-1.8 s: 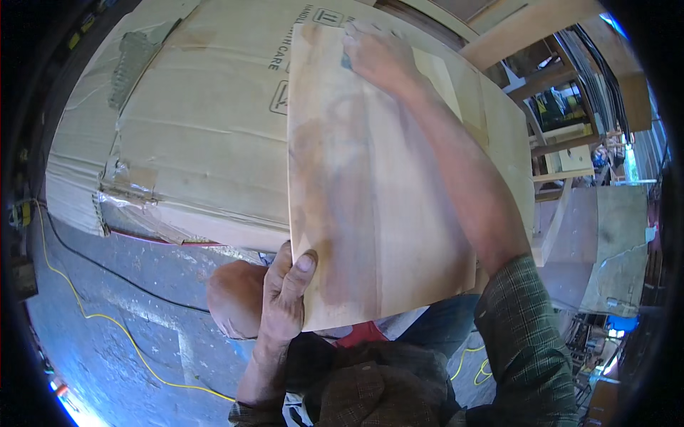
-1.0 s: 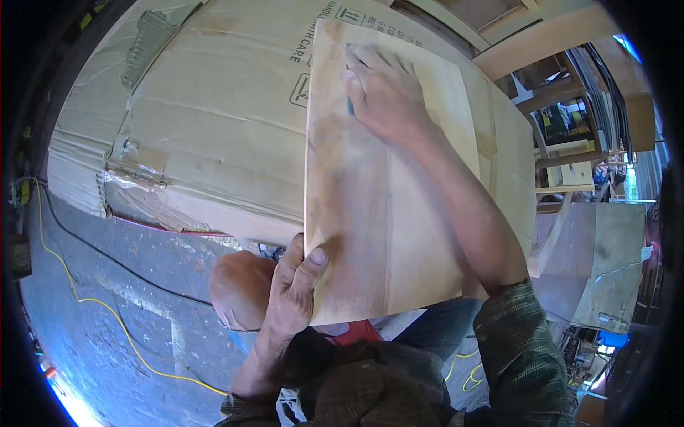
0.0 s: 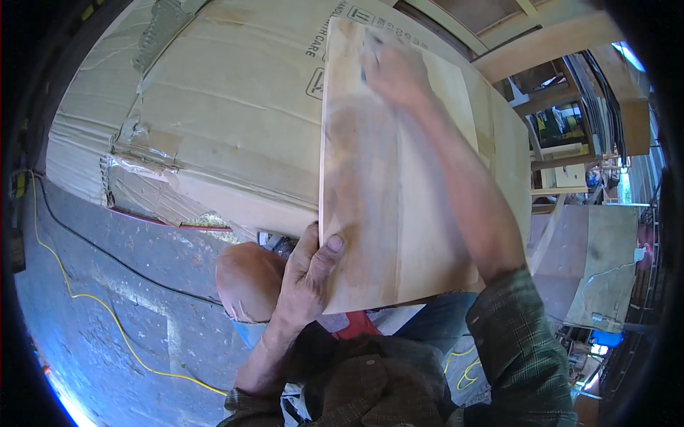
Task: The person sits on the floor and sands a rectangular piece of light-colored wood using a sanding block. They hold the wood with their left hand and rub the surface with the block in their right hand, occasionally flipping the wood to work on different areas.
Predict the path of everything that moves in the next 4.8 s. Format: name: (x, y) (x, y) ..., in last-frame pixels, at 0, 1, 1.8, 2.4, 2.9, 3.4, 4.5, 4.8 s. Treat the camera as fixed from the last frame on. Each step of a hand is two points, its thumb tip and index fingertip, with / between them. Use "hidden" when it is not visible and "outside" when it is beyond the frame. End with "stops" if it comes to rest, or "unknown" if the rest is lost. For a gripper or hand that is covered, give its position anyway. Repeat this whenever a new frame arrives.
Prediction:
gray-green sanding block: (378, 58) (347, 41) (345, 61) (360, 49) (359, 44) (359, 56) (361, 73) (362, 102)
right hand: (363, 52)/(365, 34) (337, 34)/(341, 20) (327, 58)/(327, 41) (346, 42)/(349, 24) (347, 36)/(356, 24) (342, 51)/(346, 33) (341, 67)/(343, 48) (342, 112)/(341, 80)

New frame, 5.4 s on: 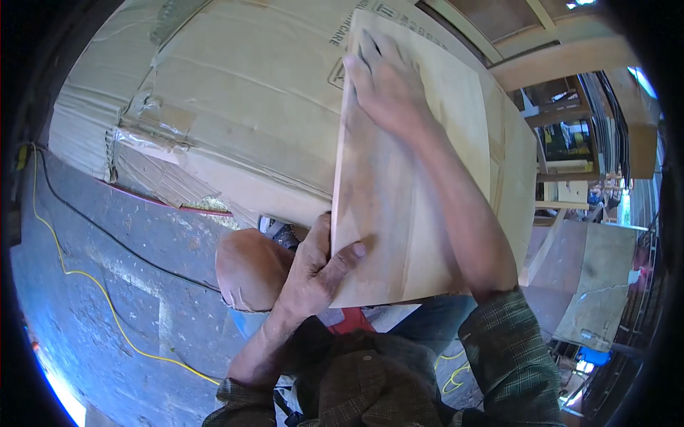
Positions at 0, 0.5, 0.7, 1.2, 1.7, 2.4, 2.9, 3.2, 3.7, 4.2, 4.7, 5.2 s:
light-colored rectangular wooden board: (417, 157) (409, 155) (420, 160) (412, 159) (411, 158) (406, 156) (409, 156) (415, 162) (414, 162) (413, 167) stops
gray-green sanding block: (374, 64) (367, 112) (378, 57) (378, 84) (376, 65) (371, 98) (365, 106) (378, 45) (371, 126) (368, 89) (381, 277) (382, 124)
left hand: (360, 246)/(354, 217) (356, 250)/(351, 213) (358, 247)/(356, 215) (355, 248)/(352, 215) (353, 248)/(350, 219) (354, 248)/(352, 219) (355, 249)/(349, 217) (345, 233)/(356, 212) (315, 218)/(345, 214) (328, 230)/(346, 230) (309, 226)/(335, 224) (318, 224)/(337, 215)
right hand: (348, 66)/(365, 42) (337, 106)/(359, 68) (352, 57)/(374, 38) (350, 69)/(365, 48) (351, 59)/(365, 40) (359, 88)/(366, 61) (342, 96)/(360, 73) (366, 51)/(376, 34) (351, 132)/(362, 88) (349, 91)/(357, 58) (363, 280)/(359, 239) (363, 127)/(361, 91)

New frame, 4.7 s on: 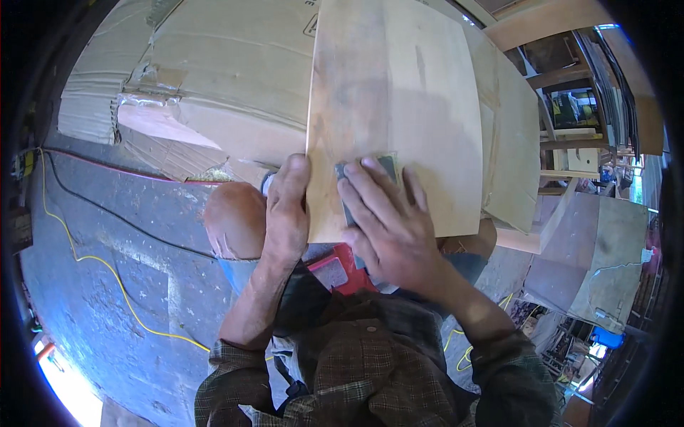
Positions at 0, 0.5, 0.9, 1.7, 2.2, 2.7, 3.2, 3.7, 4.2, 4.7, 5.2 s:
light-colored rectangular wooden board: (395, 107) (396, 107) (398, 114) (395, 95) (404, 99) (404, 99) (404, 99) (404, 99) (386, 90) (395, 108) (408, 115)
gray-green sanding block: (370, 208) (365, 67) (362, 51) (405, 244) (465, 262) (404, 280) (407, 276) (494, 237) (452, 210) (437, 193) (414, 24)
left hand: (294, 158)/(322, 158) (302, 154)/(323, 150) (301, 149)/(330, 154) (288, 138)/(304, 132) (369, 172)/(353, 129) (405, 87)/(379, 41) (408, 121)/(385, 73) (407, 243)/(407, 209) (336, 36)/(325, 21) outside outside
right hand: (351, 213)/(344, 168) (346, 70)/(342, 40) (349, 53)/(345, 26) (391, 265)/(387, 242) (485, 275)/(470, 228) (427, 279)/(400, 247) (422, 273)/(404, 249) (502, 253)/(505, 228) (453, 236)/(447, 207) (421, 222)/(426, 174) (407, 38)/(412, 16)

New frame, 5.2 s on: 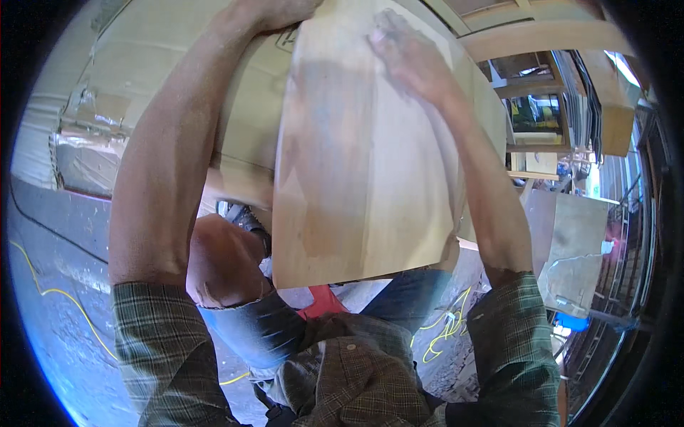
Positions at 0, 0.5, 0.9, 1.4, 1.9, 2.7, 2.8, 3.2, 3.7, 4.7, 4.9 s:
light-colored rectangular wooden board: (372, 133) (370, 134) (358, 138) (362, 143) (353, 147) (349, 162) (351, 163) (330, 138) (348, 158) (395, 112) (400, 114)
gray-green sanding block: (393, 41) (384, 29) (379, 131) (374, 128) (369, 125) (354, 275) (352, 293) (344, 352) (439, 265) (389, 202) (362, 138)
left hand: outside outside outside outside outside outside outside (293, 4)/outside (217, 250)/(222, 208) (352, 235)/(323, 181) (364, 253)/(328, 186)
right hand: (384, 58)/(392, 31) (363, 41)/(369, 21) (352, 159)/(351, 110) (364, 16)/(377, 1) (355, 138)/(354, 96) (359, 23)/(365, 4) (356, 11)/outside (368, 368)/(341, 347) (459, 290)/(457, 249) (371, 231)/(370, 191) (331, 181)/(331, 129)

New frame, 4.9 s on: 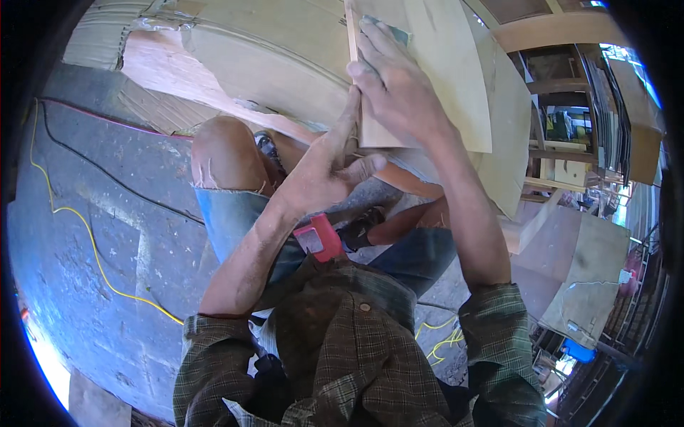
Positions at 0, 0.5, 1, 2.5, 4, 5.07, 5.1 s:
light-colored rectangular wooden board: (425, 59) (425, 55) (423, 52) (421, 60) (407, 53) (371, 27) (368, 29)
gray-green sanding block: (387, 51) (374, 11) (380, 24) (383, 86) (475, 132) (349, 78) (346, 62)
left hand: (381, 152)/(354, 95) (365, 148)/(360, 98) (317, 110)/(351, 102) (357, 132)/(370, 115) (304, 71)/(307, 92) (303, 68)/(328, 84) (302, 70)/(324, 85)
right hand: (357, 80)/(362, 45) (345, 25)/outside (349, 52)/(355, 17) (352, 119)/(361, 68) (480, 129)/(474, 118) (328, 108)/(328, 62) (328, 87)/(329, 45)

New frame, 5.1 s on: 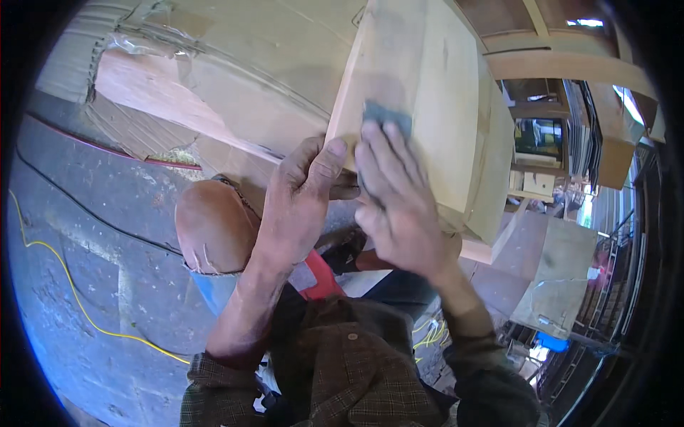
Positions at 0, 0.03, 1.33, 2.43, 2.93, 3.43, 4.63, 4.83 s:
light-colored rectangular wooden board: (415, 91) (412, 92) (417, 90) (394, 74) (365, 67) (340, 72) (363, 98) (404, 124)
gray-green sanding block: (385, 147) (382, 127) (408, 20) (503, 57) (456, 8) (468, 35) (404, 292) (484, 226)
left hand: (338, 132)/(355, 145) (336, 135)/(350, 145) (330, 137)/(346, 146) (357, 157)/(359, 154) (354, 163)/(348, 142) (350, 157)/(341, 142) outside (336, 104)/(280, 51)
right hand: (360, 179)/(362, 124) (360, 153)/(363, 101) (370, 38)/(378, 7) (531, 69)/(510, 50) (465, 9)/(459, 20) (473, 44)/(475, 51) (429, 305)/(414, 287) (484, 247)/(473, 230)

